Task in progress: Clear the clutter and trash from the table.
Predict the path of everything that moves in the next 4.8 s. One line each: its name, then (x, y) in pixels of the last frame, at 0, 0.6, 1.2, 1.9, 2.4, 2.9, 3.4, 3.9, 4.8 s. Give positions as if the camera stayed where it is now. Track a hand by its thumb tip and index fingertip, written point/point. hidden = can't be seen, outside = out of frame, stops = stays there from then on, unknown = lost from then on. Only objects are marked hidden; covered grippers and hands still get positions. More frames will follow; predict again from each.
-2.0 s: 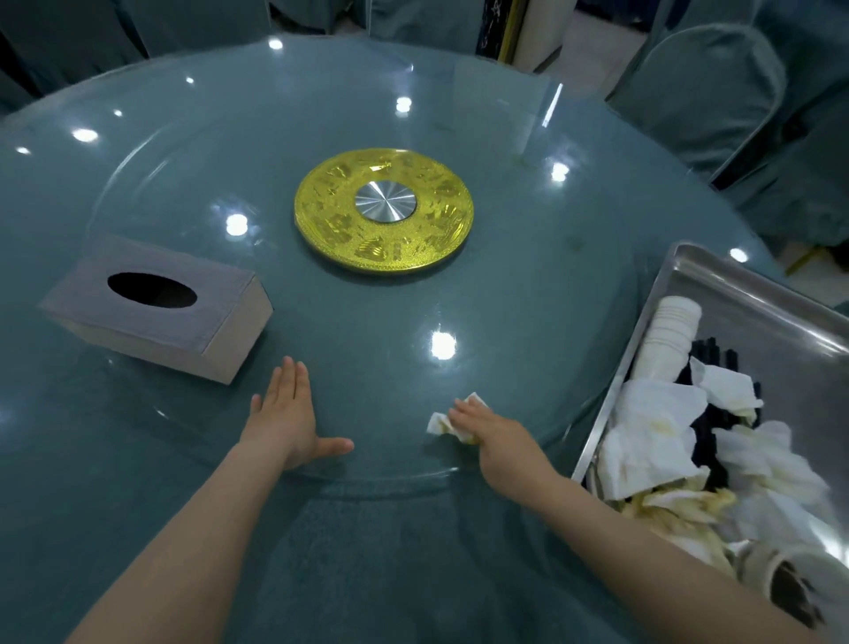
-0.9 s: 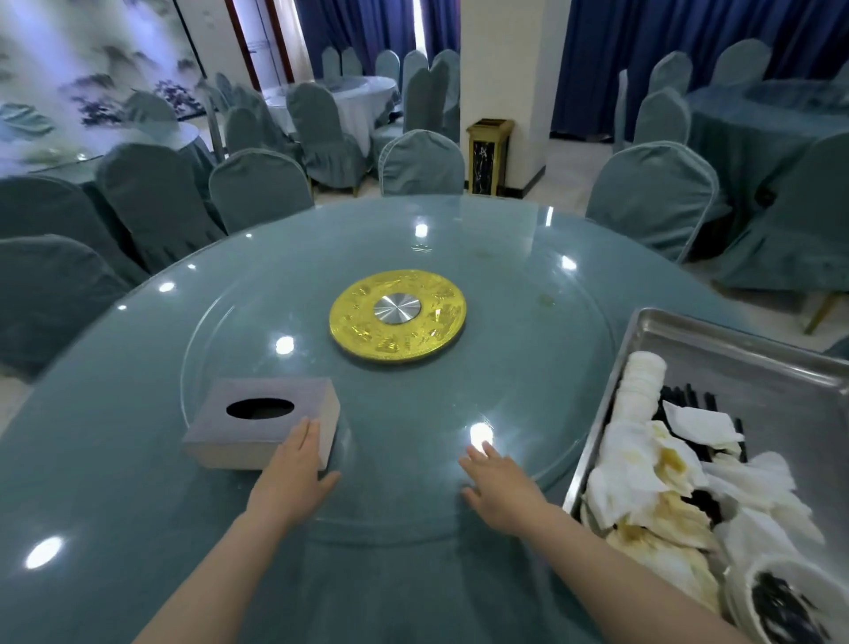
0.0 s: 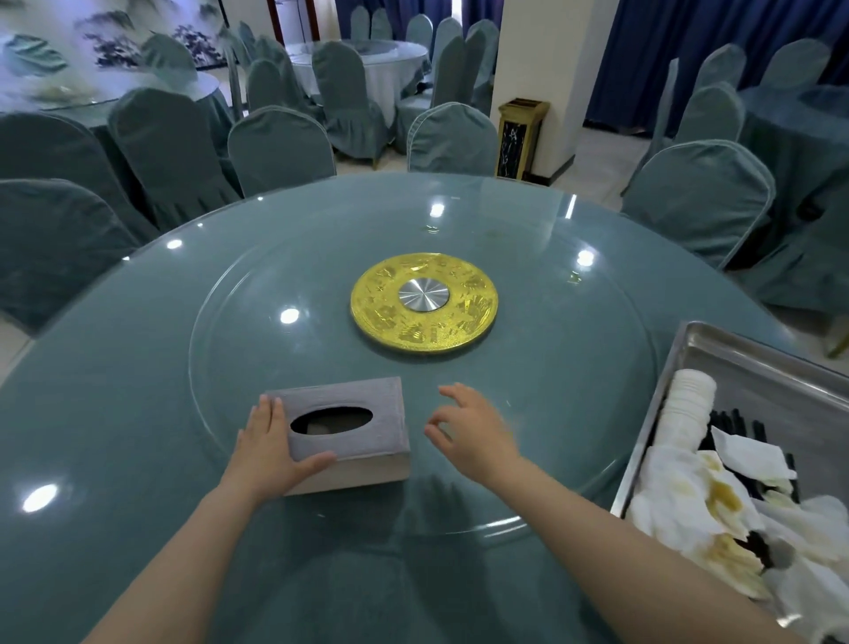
grey tissue box: (338, 434) (350, 446) (338, 440) (304, 427) (267, 404) (428, 203) stops
white paper tissue: hidden hidden hidden (337, 400) (418, 373) (515, 389) (564, 408) (576, 379) (524, 406)
left hand: (335, 450)/(272, 394) (342, 466)/(288, 400) (337, 466)/(286, 396) (294, 451)/(257, 386) (291, 421)/(266, 371) (355, 410)/(329, 351) (428, 439)/(408, 390) (466, 465)/(416, 403) (382, 473)/(359, 400)
right hand: (424, 422)/(428, 423) (328, 439)/(302, 419) (310, 433)/(296, 409) (387, 393)/(393, 391) (467, 355)/(443, 347) (542, 376)/(553, 371) (595, 396)/(586, 394) (586, 393)/(594, 377) (513, 431)/(514, 401)

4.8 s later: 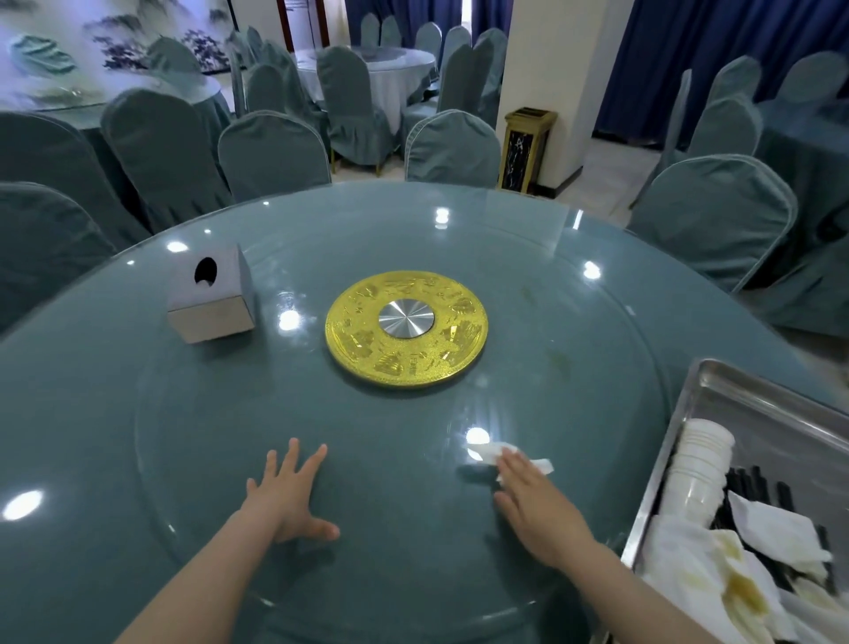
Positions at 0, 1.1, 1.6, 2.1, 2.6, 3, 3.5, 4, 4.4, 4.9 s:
glass turntable with gold centre: (406, 328) (411, 326) (408, 326) (411, 326) (402, 327) (406, 328) (406, 327) (406, 338) (398, 351) (398, 351)
white paper tissue: (507, 457) (570, 389) (514, 430) (485, 420) (400, 513) (543, 408) (487, 399) (413, 498) (434, 556) (577, 533)
left hand: (338, 531)/(320, 440) (397, 500)/(359, 437) (377, 473)/(341, 416) (365, 469)/(325, 414) (338, 512)/(301, 438) (362, 506)/(324, 428) (346, 496)/(309, 426) (321, 515)/(297, 445) (291, 571)/(270, 485) (391, 585)/(381, 497)
right hand: (492, 487)/(496, 449) (550, 405)/(568, 389) (507, 461)/(500, 425) (475, 454)/(483, 415) (412, 541)/(393, 504) (529, 437)/(546, 408) (466, 421)/(483, 392) (450, 516)/(410, 501) (474, 594)/(444, 584) (630, 592)/(590, 550)

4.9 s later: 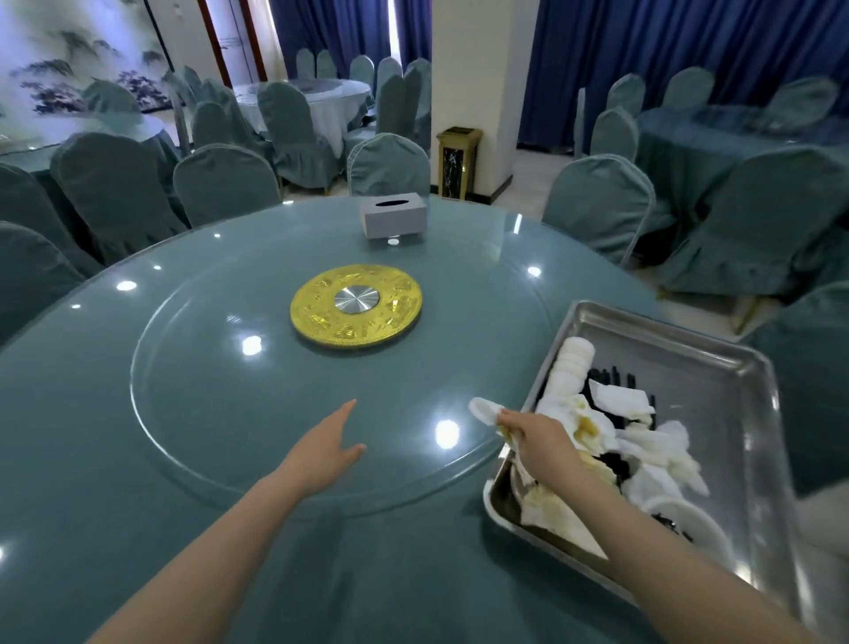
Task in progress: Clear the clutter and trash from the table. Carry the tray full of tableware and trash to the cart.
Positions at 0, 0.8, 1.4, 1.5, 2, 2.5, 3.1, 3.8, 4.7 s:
steel serving tray: (650, 451) (650, 451) (650, 451) (650, 451) (650, 451) (650, 451) (650, 451) (650, 451) (660, 470)
white paper tissue: (491, 414) (480, 413) (472, 420) (465, 418) (448, 424) (361, 431) (399, 453) (631, 436) (631, 436)
left hand: (362, 444)/(351, 396) (318, 512)/(298, 471) (358, 492)/(347, 450) (331, 496)/(310, 453) (254, 496)/(226, 457) (255, 499)/(239, 459) (264, 485)/(250, 443) (500, 422)/(496, 389) (550, 421)/(550, 412)
right hand: (517, 430)/(494, 414) (506, 422)/(482, 409) (503, 433)/(474, 429) (495, 435)/(471, 432) (462, 435)/(453, 433) (370, 443)/(365, 438) (419, 456)/(409, 459) (730, 441)/(732, 422) (810, 546)/(801, 484)

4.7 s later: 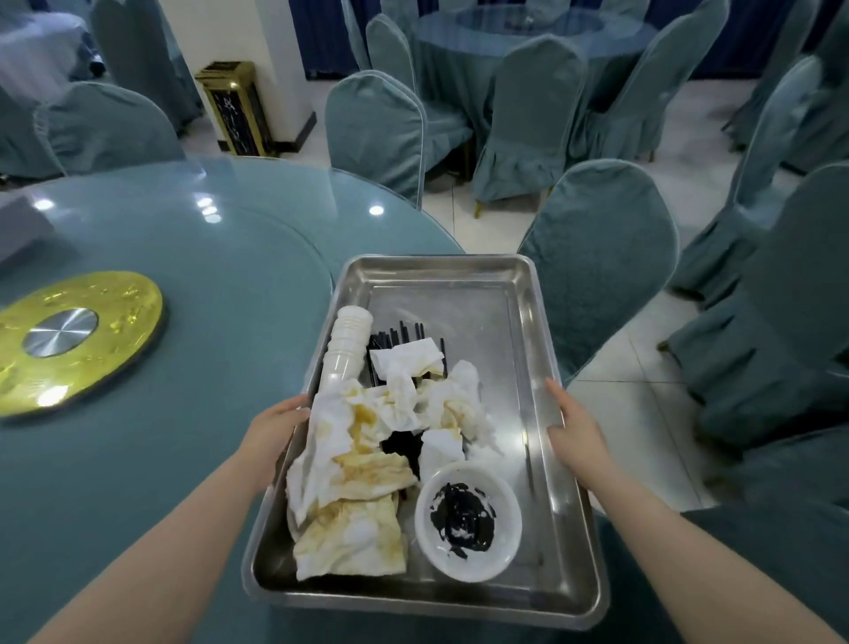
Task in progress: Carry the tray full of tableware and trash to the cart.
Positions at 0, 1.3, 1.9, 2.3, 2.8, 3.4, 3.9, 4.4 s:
steel serving tray: (428, 418) outside hidden hidden hidden hidden hidden hidden
left hand: (307, 414)/(311, 402) outside unknown

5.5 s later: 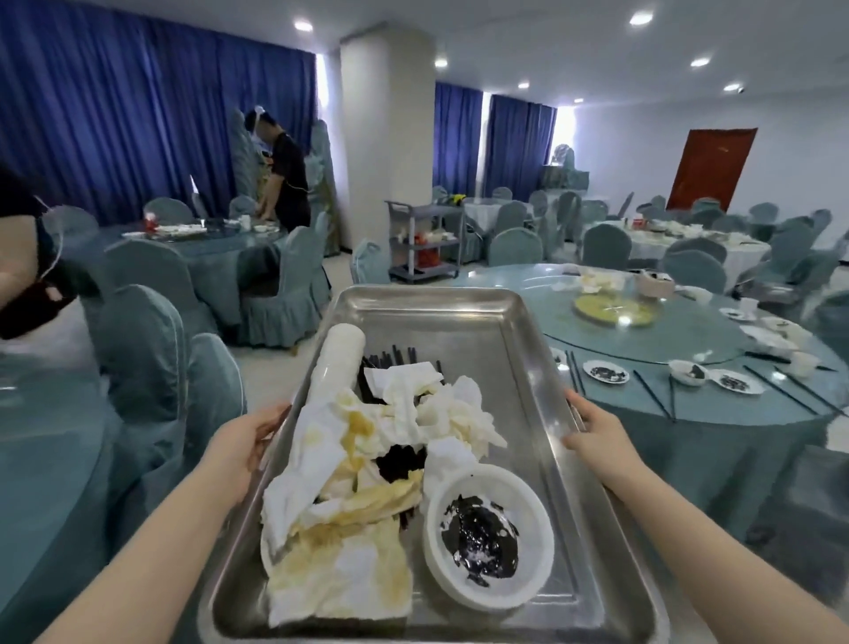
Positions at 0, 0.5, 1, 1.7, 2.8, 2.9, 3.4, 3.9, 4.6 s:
steel serving tray: (431, 451) (357, 332) (337, 289) (321, 263) (325, 225) (328, 224) (358, 222) (387, 215) (420, 210)
left hand: (286, 410)/(296, 407) (272, 325)/(271, 308) (274, 285)/(272, 272) (275, 262)/(277, 252) (297, 219)/(300, 213) (302, 217)/(306, 212) (337, 217)/(341, 212) (367, 212)/(371, 209) (404, 206)/(407, 203)
right hand: (566, 439)/(557, 383) (436, 323)/(427, 295) (395, 279)/(387, 261) (361, 256)/(358, 243) (354, 225)/(354, 218) (356, 224)/(357, 216) (382, 223)/(382, 215) (406, 214)/(405, 207) (437, 209)/(439, 204)

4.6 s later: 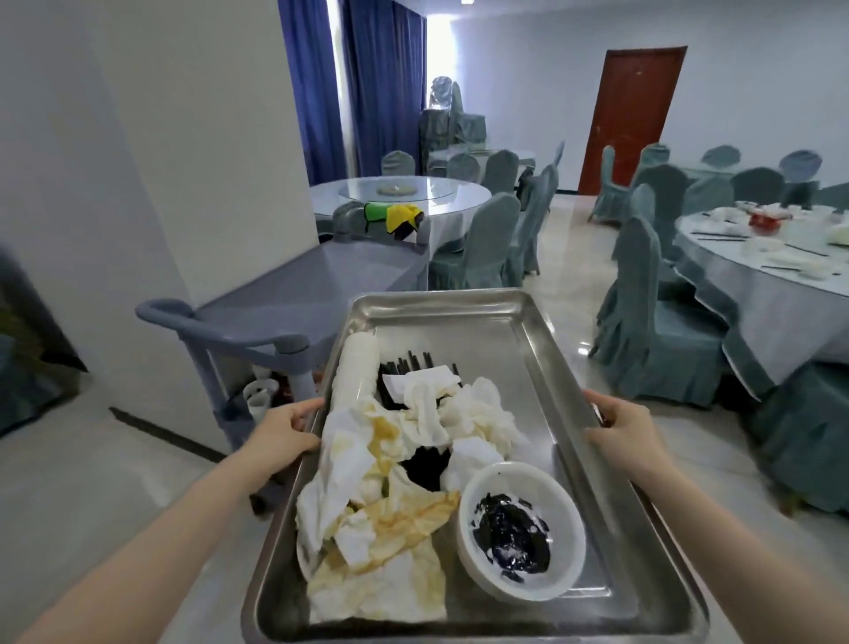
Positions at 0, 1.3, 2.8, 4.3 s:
steel serving tray: (458, 458) (346, 275) (320, 268) (361, 261)
left hand: (320, 440)/(324, 396) (282, 270)/(277, 267) (254, 274)/(253, 266) (355, 320)/(332, 315)
right hand: (587, 438)/(573, 388) (396, 262)/(397, 253) (360, 292)/(358, 286) (399, 277)/(393, 275)

